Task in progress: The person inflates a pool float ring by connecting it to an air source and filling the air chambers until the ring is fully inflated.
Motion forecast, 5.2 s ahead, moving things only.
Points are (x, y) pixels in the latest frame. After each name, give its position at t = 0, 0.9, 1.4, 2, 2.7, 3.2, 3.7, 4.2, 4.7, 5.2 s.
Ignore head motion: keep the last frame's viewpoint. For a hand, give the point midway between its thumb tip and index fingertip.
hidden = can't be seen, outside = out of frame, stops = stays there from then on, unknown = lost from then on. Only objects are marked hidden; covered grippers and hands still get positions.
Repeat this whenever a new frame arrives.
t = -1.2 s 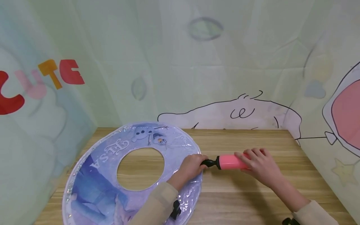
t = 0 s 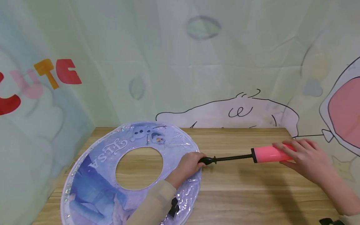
pink hand air pump: (264, 154) (249, 155) (233, 154) (229, 158) (245, 156) (264, 154) (259, 154) (241, 158) (229, 158) (231, 160)
right hand: (268, 153) (248, 153) (233, 152) (228, 157) (246, 154) (267, 152) (262, 153) (241, 157) (228, 158) (231, 160)

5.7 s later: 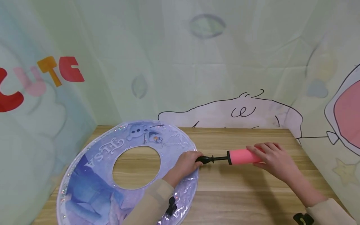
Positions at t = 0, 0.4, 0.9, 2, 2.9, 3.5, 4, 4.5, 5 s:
pink hand air pump: (241, 157) (254, 155) (257, 153) (225, 156) (244, 156) (261, 153) (240, 157) (228, 155) (228, 158)
right hand: (241, 155) (257, 153) (260, 152) (225, 154) (243, 155) (264, 151) (240, 155) (227, 154) (228, 157)

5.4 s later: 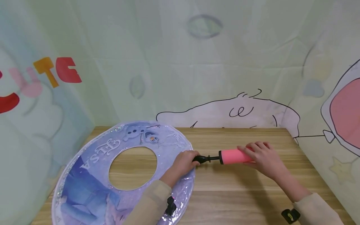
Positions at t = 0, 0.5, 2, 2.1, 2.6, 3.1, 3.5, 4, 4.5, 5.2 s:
pink hand air pump: (233, 156) (247, 153) (224, 156) (223, 156) (225, 158) (237, 157) (250, 156) (257, 154) (235, 154) (222, 156)
right hand: (234, 155) (249, 152) (224, 155) (222, 155) (225, 157) (237, 156) (253, 154) (260, 153) (236, 153) (222, 155)

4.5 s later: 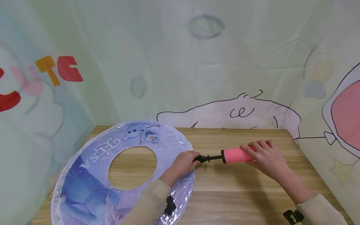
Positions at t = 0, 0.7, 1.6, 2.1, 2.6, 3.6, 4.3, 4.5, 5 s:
pink hand air pump: (235, 155) (222, 157) (241, 156) (256, 155) (245, 156) (223, 157) (233, 159) (238, 159) (253, 157)
right hand: (236, 154) (222, 156) (243, 156) (259, 154) (246, 155) (222, 156) (234, 159) (238, 158) (256, 156)

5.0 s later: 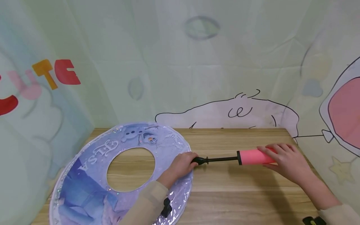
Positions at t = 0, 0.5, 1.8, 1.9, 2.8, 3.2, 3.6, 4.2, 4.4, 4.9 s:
pink hand air pump: (250, 157) (246, 157) (221, 157) (223, 158) (244, 157) (255, 154) (238, 154) (224, 156) (220, 156) (221, 159)
right hand: (253, 156) (246, 155) (221, 157) (222, 157) (247, 156) (257, 153) (239, 154) (224, 154) (220, 154) (221, 158)

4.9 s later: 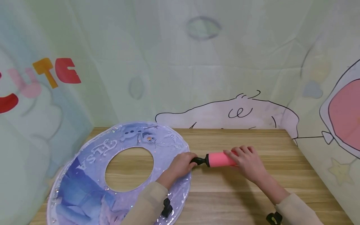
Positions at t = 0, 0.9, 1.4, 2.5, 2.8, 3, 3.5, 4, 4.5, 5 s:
pink hand air pump: (220, 159) (241, 156) (253, 154) (222, 155) (219, 158) (218, 156) (227, 157) (242, 154) (252, 149) (232, 154)
right hand: (220, 158) (243, 156) (256, 152) (221, 153) (218, 155) (217, 155) (227, 156) (243, 152) (254, 148) (233, 152)

